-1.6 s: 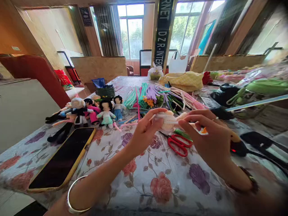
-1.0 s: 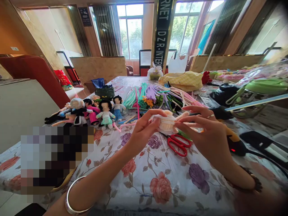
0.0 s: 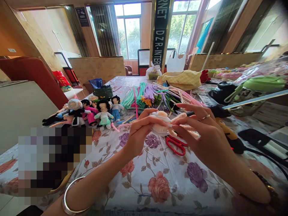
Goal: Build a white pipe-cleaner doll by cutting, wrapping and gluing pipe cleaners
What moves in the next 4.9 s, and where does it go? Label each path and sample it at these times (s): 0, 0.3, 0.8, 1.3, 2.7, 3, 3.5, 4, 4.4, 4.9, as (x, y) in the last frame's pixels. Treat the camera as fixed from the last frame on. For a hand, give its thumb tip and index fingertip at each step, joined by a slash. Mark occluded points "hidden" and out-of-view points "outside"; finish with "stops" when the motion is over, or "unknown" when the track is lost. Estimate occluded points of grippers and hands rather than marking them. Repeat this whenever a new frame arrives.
left hand: (154, 122)/(166, 127) (155, 122)/(168, 126) (156, 125)/(169, 131) (153, 127)/(172, 133) (161, 129)/(162, 113) (161, 129)/(161, 113) (163, 129)/(162, 115) (161, 127)/(161, 116) (160, 126)/(159, 116) (158, 127)/(170, 130)
right hand: (175, 125)/(173, 127) (175, 124)/(175, 127) (175, 125)/(173, 126) (173, 125)/(172, 127) (178, 127)/(176, 129) (178, 128)/(178, 132) (179, 128)/(177, 134) (173, 127)/(177, 128) (174, 125)/(175, 128) (174, 127)/(174, 128)

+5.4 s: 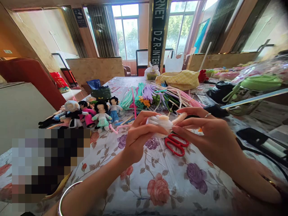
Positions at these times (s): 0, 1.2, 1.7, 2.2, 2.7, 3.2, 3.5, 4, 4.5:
left hand: (154, 130)/(168, 134) (154, 125)/(153, 119) (157, 126)/(158, 120) (155, 125)/(157, 120) (156, 125)/(157, 120) (157, 126)/(159, 120) (157, 126)/(159, 120) (156, 126)/(156, 120) (155, 124)/(153, 119)
right hand: (174, 128)/(173, 130) (176, 126)/(177, 127) (175, 128)/(175, 128) (171, 129)/(173, 130) (170, 132)/(171, 134) (170, 132)/(171, 134) (171, 135)/(172, 135) (171, 131)/(173, 134) (172, 129)/(173, 128)

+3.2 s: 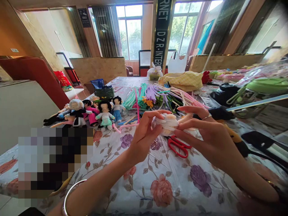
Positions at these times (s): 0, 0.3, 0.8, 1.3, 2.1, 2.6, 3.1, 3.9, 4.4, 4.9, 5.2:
white pipe-cleaner doll: (168, 124) (169, 125) (168, 124) (167, 123) (166, 123) (168, 125) (167, 123) (165, 124) (146, 115) (132, 117) (126, 122)
short white pipe cleaner: hidden hidden hidden hidden hidden hidden hidden (194, 134) (170, 119) (167, 131) (164, 131)
left hand: (162, 126)/(164, 121) (162, 126)/(165, 121) (161, 126)/(162, 120) (161, 125)/(158, 119) (159, 123)/(158, 119) (161, 128)/(165, 124) (159, 123)/(161, 118) (159, 119)/(167, 118) (143, 112)/(139, 109) (136, 113)/(131, 104) (153, 116)/(155, 112)
right hand: (175, 133)/(176, 135) (176, 136)/(177, 136) (177, 132)/(178, 135) (177, 130)/(178, 129) (179, 128)/(177, 128) (182, 127)/(180, 129) (180, 126)/(178, 127) (177, 128)/(174, 127) (178, 122)/(178, 123) (171, 127)/(170, 130) (171, 128)/(169, 130)

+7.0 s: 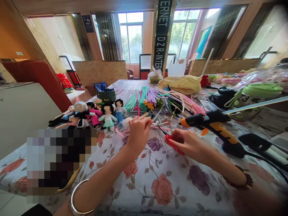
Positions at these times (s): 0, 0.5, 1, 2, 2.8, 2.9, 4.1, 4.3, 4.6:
short white pipe cleaner: (154, 124) (155, 124) (155, 125) hidden hidden hidden (161, 126) (163, 128) (160, 127)
red-handled scissors: (170, 140) (169, 140) (169, 140) (169, 142) (168, 143) (168, 143) (172, 147) stops
left hand: (152, 121)/(153, 123) (153, 122)/(155, 124) (153, 123)/(156, 125) (150, 129)/(153, 131) (147, 135)/(152, 134) (147, 135)/(152, 134) (160, 126)/(160, 126) (164, 129)/(165, 129) (165, 128)/(164, 124)
right hand: (165, 139)/(174, 146) (165, 139)/(173, 146) (165, 139)/(173, 145) (166, 147)/(176, 154) unknown

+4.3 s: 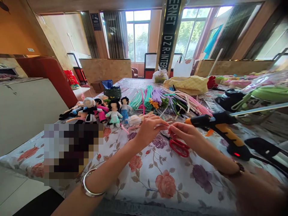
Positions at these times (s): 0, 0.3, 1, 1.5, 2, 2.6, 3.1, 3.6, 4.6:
short white pipe cleaner: (168, 127) (165, 125) (167, 123) (172, 121) (165, 110) (167, 109) (170, 110) (169, 112) (167, 117)
green lighter: hidden hidden hidden hidden (179, 131) (175, 131) (174, 134) (170, 139) (169, 140)
left hand: (169, 127)/(169, 128) (170, 126)/(169, 123) (166, 117)/(163, 117) (174, 114)/(173, 121) (167, 109)/(166, 113) (170, 109)/(168, 110) (173, 110)/(170, 111) (172, 111)/(170, 113) (170, 116)/(167, 117)
right hand: (169, 127)/(167, 133) (170, 127)/(169, 134) (174, 126)/(172, 133) (180, 121)/(175, 128) (182, 135)/(183, 136) (177, 123)/(173, 128) (172, 125)/(174, 134) (168, 132)/(169, 138) (167, 132)/(169, 136)

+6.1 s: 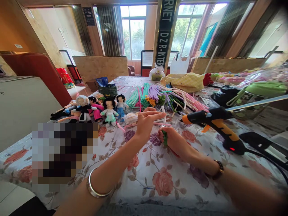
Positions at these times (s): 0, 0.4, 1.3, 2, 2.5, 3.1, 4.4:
short white pipe cleaner: (164, 114) (164, 114) (162, 115) (159, 111) (159, 109) (157, 108) (158, 107)
red-handled scissors: (173, 151) (173, 151) (173, 151) (173, 151) (173, 143) (174, 133) (169, 129)
green lighter: (165, 137) (165, 138) (165, 137) (178, 126) (176, 129) hidden hidden
left hand: (167, 113)/(163, 114) (166, 114)/(163, 114) (164, 114)/(161, 115) (161, 111)/(159, 112) (162, 109)/(159, 110) (158, 106)/(154, 106) (160, 108)/(158, 111)
right hand: (162, 130)/(163, 135) (162, 132)/(162, 135) (162, 130)/(162, 135) (176, 128)/(175, 120) (172, 138)/(180, 142) (172, 134)/(172, 137) (171, 126)/(163, 130)

